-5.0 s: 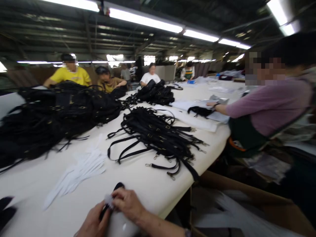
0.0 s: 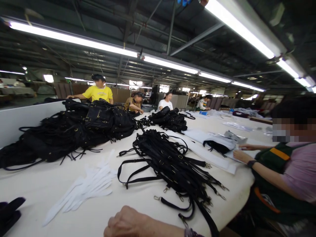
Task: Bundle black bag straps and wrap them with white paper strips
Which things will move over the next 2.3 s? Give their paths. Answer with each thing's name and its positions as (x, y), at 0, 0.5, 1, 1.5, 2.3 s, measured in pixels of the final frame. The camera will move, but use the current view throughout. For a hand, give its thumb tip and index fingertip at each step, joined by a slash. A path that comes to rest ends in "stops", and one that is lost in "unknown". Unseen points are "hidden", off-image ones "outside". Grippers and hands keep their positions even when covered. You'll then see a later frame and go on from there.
white paper strip: hidden hidden outside outside (113, 233)
right hand: outside outside (119, 218)/(118, 219) (116, 222)/(111, 225) (118, 221)/(118, 223)

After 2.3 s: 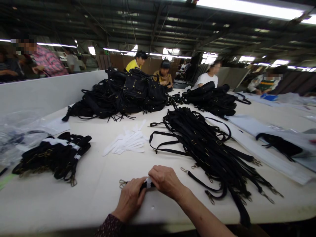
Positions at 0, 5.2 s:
right hand: (153, 176)/(153, 177) (222, 160)/(215, 155)

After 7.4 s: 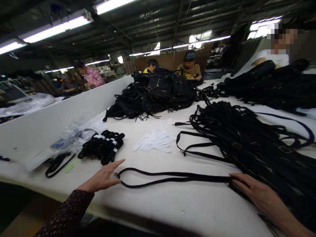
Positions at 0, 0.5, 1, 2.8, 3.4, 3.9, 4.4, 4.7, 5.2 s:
black bag strap with metal clasps: (170, 176) (173, 178) (170, 182) (210, 183) (210, 190) (214, 195) (174, 186) (172, 187) (169, 185)
left hand: (119, 179)/(124, 160) (127, 178)/(127, 178) (168, 184)/(169, 172) unknown
right hand: (233, 183)/(229, 175) (235, 182)/(230, 178) (245, 188)/(236, 178) (242, 225)/(227, 218) (180, 189)/(181, 188) (178, 185)/(183, 191) (182, 195)/(183, 194) (192, 198)/(190, 195) (196, 195)/(194, 193)

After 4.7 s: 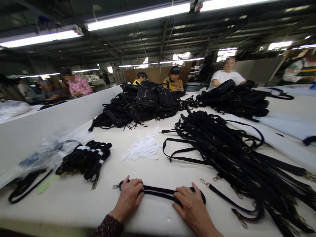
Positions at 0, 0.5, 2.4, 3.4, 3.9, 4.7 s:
black bag strap with metal clasps: (158, 192) (156, 190) (180, 201) (173, 200) (169, 199) (159, 197)
left hand: (142, 191)/(144, 191) (129, 189)/(131, 189) unknown
right hand: (176, 201)/(175, 198) (180, 197)/(178, 195) (185, 204)/(185, 200) unknown

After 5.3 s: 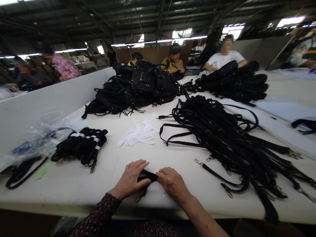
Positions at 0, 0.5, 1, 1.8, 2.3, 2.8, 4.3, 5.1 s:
black bag strap with metal clasps: (148, 176) (154, 179) (156, 179) (151, 172) hidden hidden (150, 173) (148, 172)
white paper strip: hidden hidden hidden hidden hidden (148, 145) (155, 170) (151, 168)
left hand: (147, 178)/(147, 163) (149, 181)/(153, 174) (149, 179)/(155, 175) (144, 174)/(148, 173) unknown
right hand: (159, 178)/(157, 176) (158, 182)/(157, 177) (159, 185)/(158, 178) (148, 144)/(148, 146) (147, 140)/(144, 140) (155, 153)/(154, 154) (159, 178)/(151, 175) (154, 170)/(151, 163)

